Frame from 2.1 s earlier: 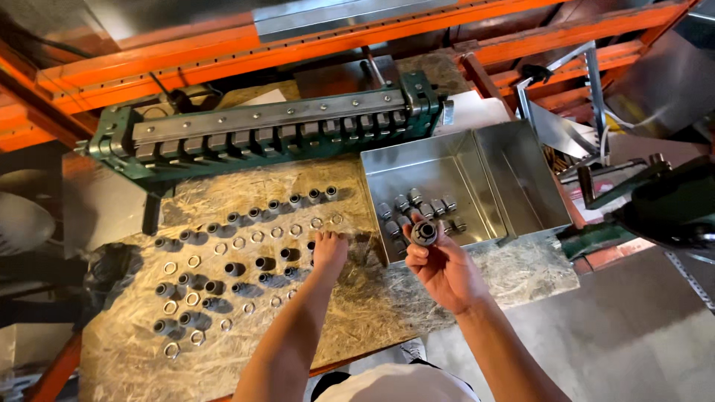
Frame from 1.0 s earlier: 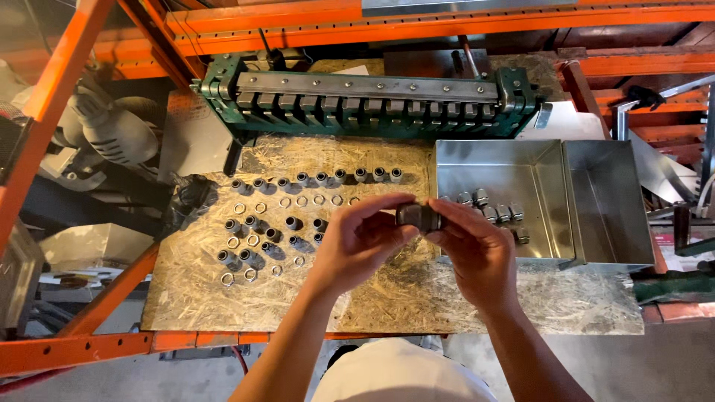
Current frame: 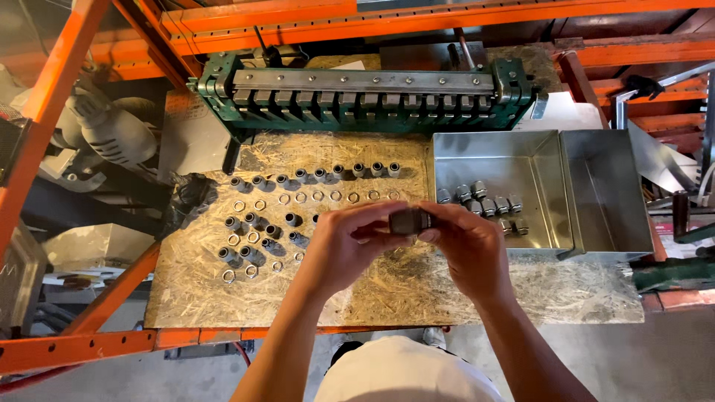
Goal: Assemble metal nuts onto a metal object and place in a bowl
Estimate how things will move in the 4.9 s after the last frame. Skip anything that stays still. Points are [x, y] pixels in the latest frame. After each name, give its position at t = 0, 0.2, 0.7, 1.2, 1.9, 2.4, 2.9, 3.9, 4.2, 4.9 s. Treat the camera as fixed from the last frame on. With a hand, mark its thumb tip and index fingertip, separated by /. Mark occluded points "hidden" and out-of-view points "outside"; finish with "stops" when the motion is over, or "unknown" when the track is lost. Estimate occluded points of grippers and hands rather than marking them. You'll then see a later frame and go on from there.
gray domed cap nut: [404, 222] [407, 221] [405, 225] [406, 226] [415, 223] [410, 221] [412, 220] [419, 225] stops
left hand: [401, 238]/[407, 205] [412, 244]/[417, 200] [404, 240]/[408, 204] [402, 241]/[407, 208] [413, 235]/[414, 189] [407, 227]/[410, 201] [402, 235]/[407, 190] [415, 236]/[426, 206] [412, 237]/[422, 206] [417, 233]/[426, 203]
right hand: [422, 236]/[426, 205] [423, 231]/[427, 202] [422, 233]/[425, 205] [421, 239]/[425, 210] [426, 233]/[431, 206] [423, 238]/[428, 206] [426, 236]/[432, 206] [430, 222]/[425, 205] [433, 233]/[430, 208] [428, 230]/[425, 202]

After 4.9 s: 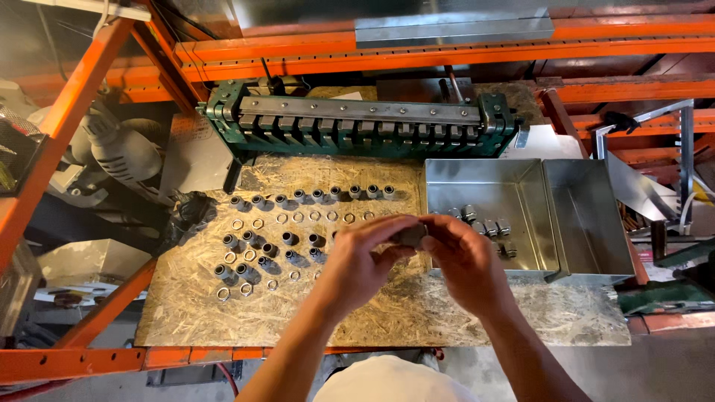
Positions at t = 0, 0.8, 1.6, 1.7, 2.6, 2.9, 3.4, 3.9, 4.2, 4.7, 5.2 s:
threaded metal connector body: [421, 233] [426, 226] [459, 242] [501, 234] [514, 231] [514, 232] [514, 229] stops
gray domed cap nut: [410, 236] [412, 224] [454, 239] [498, 231] [511, 228] [512, 230] [512, 225] [512, 219] stops
left hand: [409, 247]/[417, 220] [407, 235]/[410, 212] [415, 262]/[414, 254] [409, 272]/[411, 268] [405, 304]/[408, 300] [405, 304]/[407, 300] [401, 302]/[403, 299] [373, 300]/[377, 296] [347, 301]/[350, 297] [362, 259]/[364, 246] [370, 258]/[372, 246]
right hand: [419, 245]/[417, 219] [425, 243]/[425, 216] [463, 254]/[459, 240] [501, 239]/[502, 237] [512, 229]/[520, 231] [512, 228]/[522, 229] [497, 221]/[506, 215] [402, 270]/[399, 262] [387, 278]/[383, 267] [383, 285]/[382, 277] [396, 287]/[395, 280]

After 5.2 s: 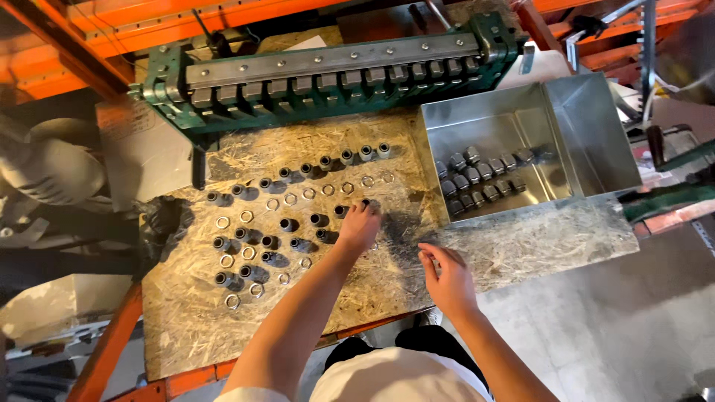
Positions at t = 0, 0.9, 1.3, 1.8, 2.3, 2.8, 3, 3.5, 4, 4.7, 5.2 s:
threaded metal connector body: [372, 219] [337, 246] [343, 240] [334, 231] [358, 218] [350, 221] [347, 225] [344, 234] [340, 235] [350, 247] [350, 245]
thin silver lock nut: [411, 234] hidden hidden [367, 221] [386, 210] [373, 214] [370, 216] [367, 225] [363, 225] [373, 239] [370, 238]
left hand: [376, 224]/[375, 212] [348, 252]/[341, 230] [352, 247]/[346, 223] [344, 242]/[337, 218] [366, 234]/[360, 200] [362, 234]/[357, 202] [360, 238]/[355, 205] [355, 242]/[349, 211] [352, 245]/[346, 211] [364, 256]/[359, 220] [366, 253]/[360, 218]
right hand: [422, 255]/[419, 247] [365, 242]/[362, 224] [373, 243]/[372, 224] [365, 236]/[365, 222] [388, 229]/[387, 200] [378, 238]/[381, 203] [376, 240]/[379, 209] [369, 246]/[358, 217] [372, 242]/[367, 212] [381, 229]/[368, 219] [385, 241]/[374, 228]

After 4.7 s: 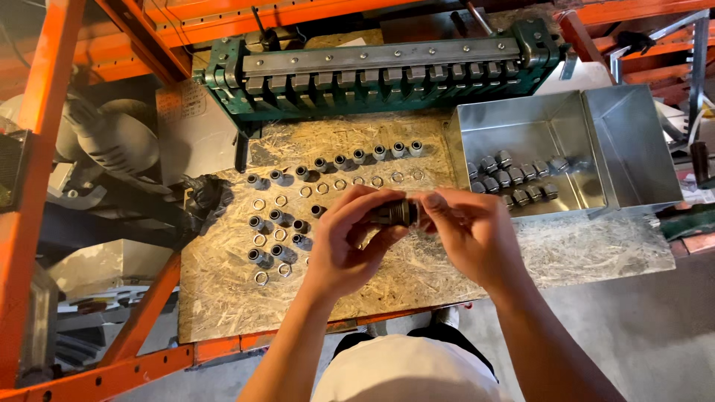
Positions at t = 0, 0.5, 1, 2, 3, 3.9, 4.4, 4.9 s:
threaded metal connector body: [393, 212] [393, 210] [395, 209] [393, 216] [385, 228] [396, 212] [425, 183] [453, 173]
thin silver lock nut: [412, 212] [409, 210] [412, 209] [410, 215] [403, 228] [413, 211] [439, 181] [464, 171]
left hand: [402, 227]/[400, 194] [404, 225]/[401, 192] [405, 222]/[402, 191] [404, 230]/[401, 198] [399, 241]/[396, 209] [408, 225]/[401, 194] [437, 193]/[431, 166] [453, 178]/[463, 159]
right hand: [419, 205]/[406, 197] [422, 216]/[412, 205] [428, 216]/[419, 197] [421, 231]/[411, 205] [408, 225]/[403, 232] [421, 210]/[413, 197] [445, 189]/[440, 171] [460, 171]/[451, 156]

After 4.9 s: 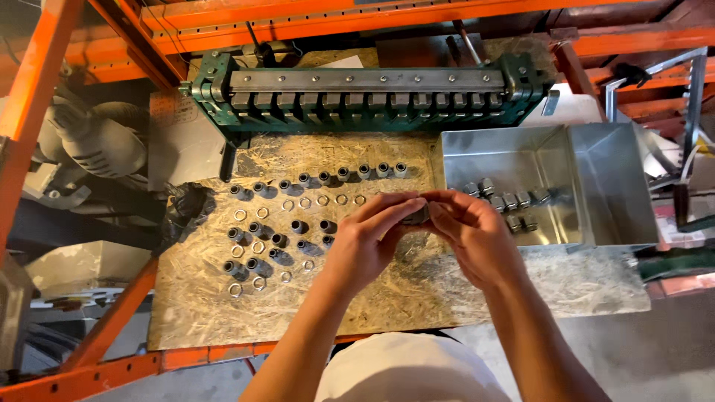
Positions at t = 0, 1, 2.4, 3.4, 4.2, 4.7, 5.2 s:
threaded metal connector body: [416, 212] [464, 197] [436, 203] stops
thin silver lock nut: [427, 211] [464, 199] [440, 203] [435, 204] stops
left hand: [412, 219]/[422, 203] [385, 202]/[386, 199] [424, 213]/[428, 183] [405, 218]/[409, 190] [409, 210]/[403, 184] [408, 216]/[409, 181] [414, 224]/[412, 181]
right hand: [425, 209]/[419, 192] [476, 199]/[460, 188] [446, 205]/[437, 187] [430, 212]/[432, 189] stops

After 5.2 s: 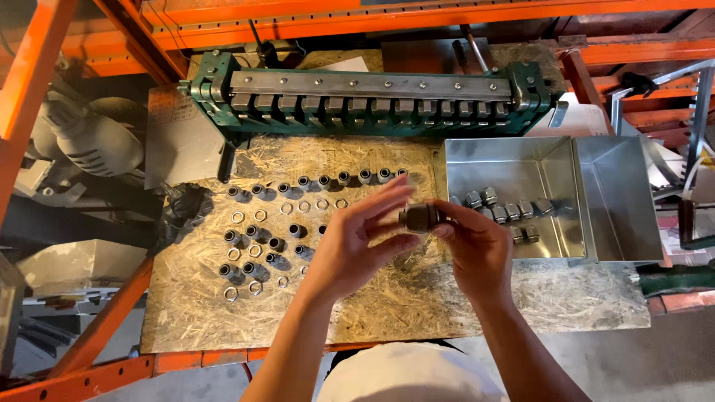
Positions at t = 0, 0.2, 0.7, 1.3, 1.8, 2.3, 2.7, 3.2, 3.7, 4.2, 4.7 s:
threaded metal connector body: [433, 218] [433, 218] [432, 218] [434, 220] [436, 220] [433, 223] [418, 253] [499, 215] [512, 188] [504, 190] [504, 193]
thin silver lock nut: [437, 218] [436, 218] [435, 218] [437, 220] [441, 220] [436, 223] [472, 220] [501, 218] [502, 210] [504, 203] [505, 196]
gray domed cap nut: [417, 218] [416, 219] [418, 218] [421, 220] [425, 222] [421, 223] [407, 251] [494, 210] [507, 185] [502, 187] [501, 188]
left hand: [417, 241]/[416, 195] [419, 238]/[417, 195] [417, 229]/[420, 206] [422, 233]/[426, 206] [419, 235]/[430, 211] [424, 235]/[425, 213] [415, 246]/[413, 239] [423, 264]/[425, 272] [397, 300]/[401, 308] [396, 308]/[399, 313] [364, 286]/[357, 282]
right hand: [435, 227]/[438, 203] [432, 228]/[435, 204] [432, 227]/[433, 203] [433, 230]/[436, 204] [440, 229]/[442, 208] [431, 236]/[435, 215] [412, 265]/[411, 245] [487, 222]/[499, 216] [500, 187]/[509, 189] [496, 189]/[509, 192] [444, 265]/[442, 259]

